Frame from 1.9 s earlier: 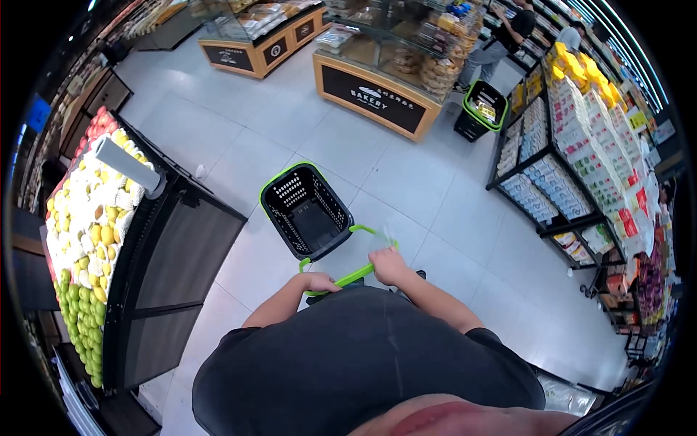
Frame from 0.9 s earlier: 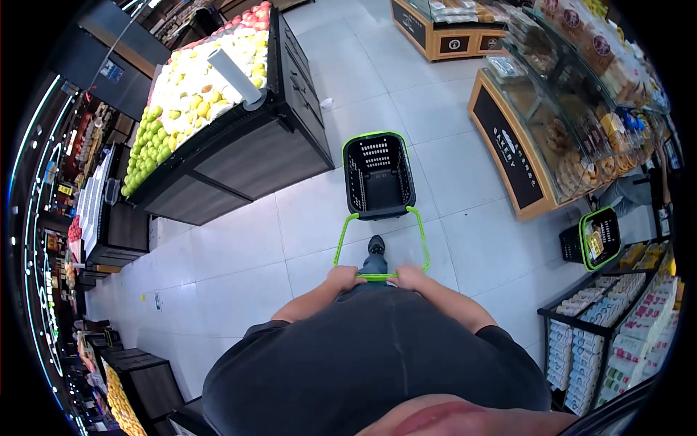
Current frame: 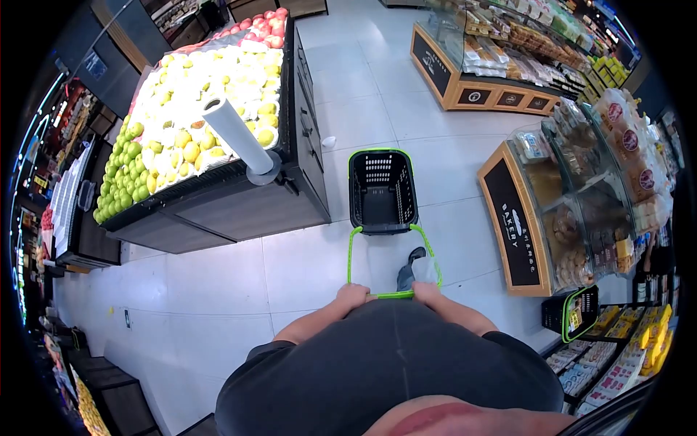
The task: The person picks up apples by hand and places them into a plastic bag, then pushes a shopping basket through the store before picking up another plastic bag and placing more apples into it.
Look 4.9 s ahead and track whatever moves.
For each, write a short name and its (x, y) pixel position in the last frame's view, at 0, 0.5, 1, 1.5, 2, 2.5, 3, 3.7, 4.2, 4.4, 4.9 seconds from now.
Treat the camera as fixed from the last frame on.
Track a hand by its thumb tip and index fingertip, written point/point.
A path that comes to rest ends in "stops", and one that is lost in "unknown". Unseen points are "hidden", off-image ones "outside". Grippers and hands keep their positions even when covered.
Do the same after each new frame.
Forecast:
black shopping basket with green handle: (382, 192) (395, 132) (384, 92) (365, 60) (362, 38) (355, 27) (340, 20) (334, 9) (324, 6) (314, 7) (292, 12)
clear plastic bag: (427, 270) (434, 195) (427, 143) (405, 96) (398, 62) (392, 43) (380, 28) (370, 11) (358, 2) (348, 1) (326, 6)
left hand: (375, 298)/(365, 297) (388, 219)/(381, 218) (384, 161)/(379, 160) (371, 105)/(366, 106) (371, 69)/(367, 72) (372, 52)/(367, 55) (367, 36)/(362, 41) (367, 16)/(363, 20) (359, 7)/(357, 13) (350, 4)/(348, 11) (330, 6)/(329, 13)
right hand: (415, 296)/(415, 291) (429, 217)/(426, 214) (422, 161)/(420, 161) (403, 109)/(402, 109) (398, 71)/(396, 72) (395, 49)/(393, 50) (386, 32)/(383, 33) (377, 14)/(375, 15) (364, 4)/(363, 5) (355, 2)/(354, 3) (333, 4)/(332, 6)

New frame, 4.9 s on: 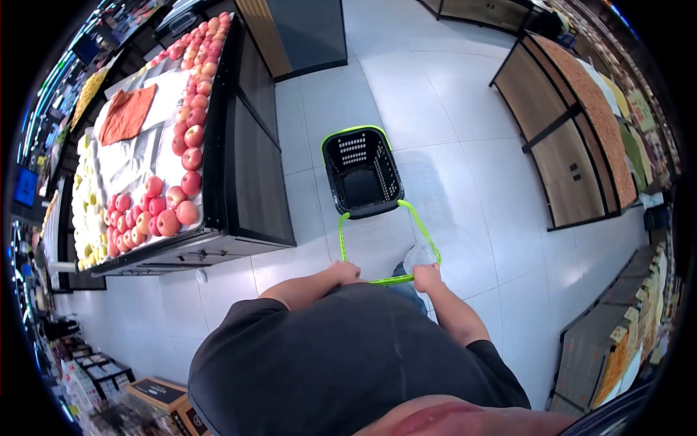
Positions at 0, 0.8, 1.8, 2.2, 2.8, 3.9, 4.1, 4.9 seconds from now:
black shopping basket with green handle: (363, 172) (361, 94) (318, 41) (307, 37) (293, 35) (302, 15) (300, 16) (312, 54)
clear plastic bag: (420, 256) (426, 153) (339, 83) (325, 77) (331, 55) (308, 31) (305, 29) (314, 51)
left hand: (367, 285)/(355, 279) (390, 181)/(382, 182) (306, 87)/(297, 86) (293, 78)/(286, 79) (293, 70)/(288, 76) (288, 22)/(284, 24) (288, 21)/(285, 23) (296, 45)/(295, 43)
right hand: (420, 279)/(418, 276) (430, 170)/(425, 169) (334, 89)/(331, 91) (320, 84)/(319, 86) (324, 68)/(323, 66) (314, 13)/(315, 14) (313, 17)/(315, 18) (320, 62)/(322, 63)

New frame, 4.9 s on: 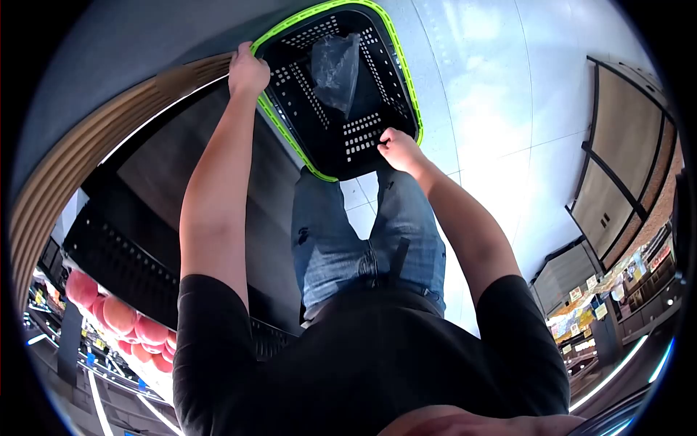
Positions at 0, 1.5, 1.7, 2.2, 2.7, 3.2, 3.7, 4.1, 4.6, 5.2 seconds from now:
black shopping basket with green handle: (338, 96) (326, 86) stops
clear plastic bag: (337, 72) (349, 90) (349, 122) (313, 302) (343, 369) (300, 395) (289, 413) (284, 396) (329, 432) (277, 382)
left hand: (259, 58)/(247, 43) (366, 142)/(366, 136) (353, 191)/(364, 177) (322, 331)/(312, 325) (312, 409)/(309, 402) (293, 415)/(292, 413) (296, 420)/(293, 417) (306, 430)/(303, 426) outside (276, 408)/(269, 411)
right hand: (380, 147)/(385, 142) (357, 113)/(365, 129) (366, 130)/(398, 112) (341, 311)/(346, 303) (359, 369)/(363, 365) (288, 402)/(288, 401) (247, 427)/(242, 426) (213, 418)/(211, 418) (262, 420)/(258, 416) (255, 397)/(257, 394)

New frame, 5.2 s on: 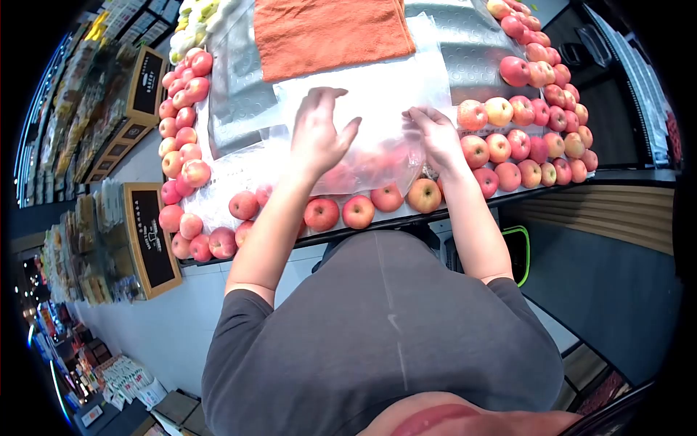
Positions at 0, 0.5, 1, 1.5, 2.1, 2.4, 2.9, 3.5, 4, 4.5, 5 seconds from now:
clear plastic bag: (365, 142) (363, 155) (378, 149) (368, 144) (364, 84) (371, 100) stops
orange cloth: (330, 33) (330, 33) (330, 33) (336, 5) outside (332, 8) (339, 5) stops
left hand: (359, 120)/(346, 90) (353, 91)/(341, 81) (319, 53)/(337, 63) (319, 22)/(326, 23) outside (323, 30)/(331, 32) (370, 113)/(375, 46) (496, 311)/(634, 329) (465, 196)/(468, 190) (484, 251)/(487, 246) (446, 291)/(447, 289)
right hand: (413, 110)/(405, 113) (425, 110)/(423, 109) (420, 89)/(419, 95) (417, 81)/(411, 89) (425, 43)/(415, 42) (419, 39)/(423, 34) (591, 190)/(622, 148) (609, 270)/(640, 248) (499, 195)/(501, 188) (506, 240)/(507, 238) (459, 311)/(459, 311)

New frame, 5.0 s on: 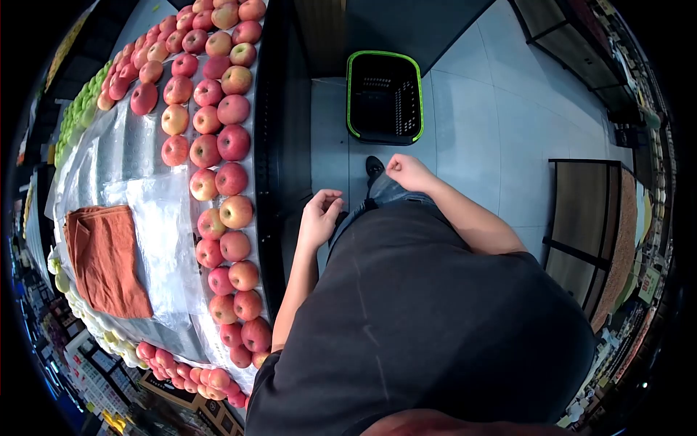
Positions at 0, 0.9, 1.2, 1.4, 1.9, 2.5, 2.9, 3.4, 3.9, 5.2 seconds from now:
black shopping basket with green handle: (384, 98) (379, 104) (377, 107) (378, 103) (388, 83) (388, 98) (398, 131) (416, 201) (414, 257) (419, 352)
left hand: (340, 200)/(340, 196) (360, 104)/(351, 101) (356, 107)/(346, 106) (358, 101)/(345, 102) (356, 92)/(354, 92) (396, 209)/(389, 204) (395, 254)/(388, 246) (424, 323)/(416, 318) (424, 356)/(417, 350) (417, 407)/(413, 405)
right hand: (387, 173)/(390, 172) (416, 102)/(423, 103) (415, 98)/(418, 102) (417, 95)/(420, 100) (435, 88)/(439, 90) (424, 212)/(428, 203) (427, 250)/(427, 239) (439, 313)/(439, 303) (437, 347)/(444, 333) (424, 407)/(430, 398)

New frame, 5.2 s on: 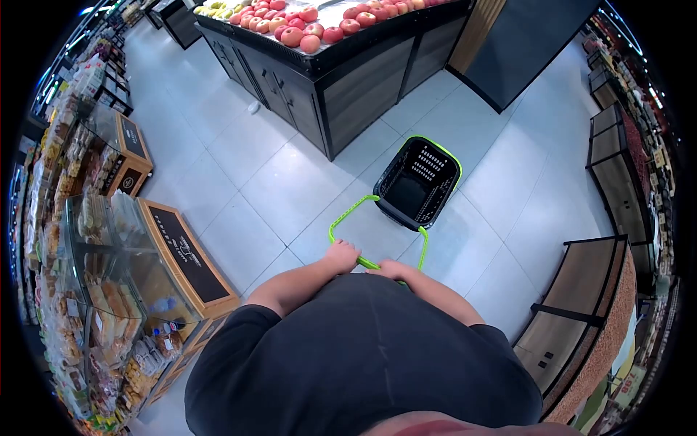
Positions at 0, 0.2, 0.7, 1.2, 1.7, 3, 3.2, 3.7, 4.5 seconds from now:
black shopping basket with green handle: (417, 183) (391, 186) (320, 188) (246, 142) (208, 130) (165, 74) (159, 73) (154, 60) (164, 40)
left hand: (355, 265)/(352, 257) (323, 258)/(324, 249) (269, 210)/(272, 206) (214, 157)/(225, 147) (194, 129)/(202, 127) (154, 77)/(159, 79) (149, 76)/(154, 78) (144, 63)/(149, 63) (156, 40)/(164, 37)
right hand: (365, 273)/(377, 277) (332, 269)/(347, 274) (268, 230)/(276, 237) (221, 157)/(220, 159) (197, 112)/(197, 115) (167, 66)/(164, 70) (161, 66)/(160, 69) (154, 57)/(153, 59) (173, 31)/(173, 32)

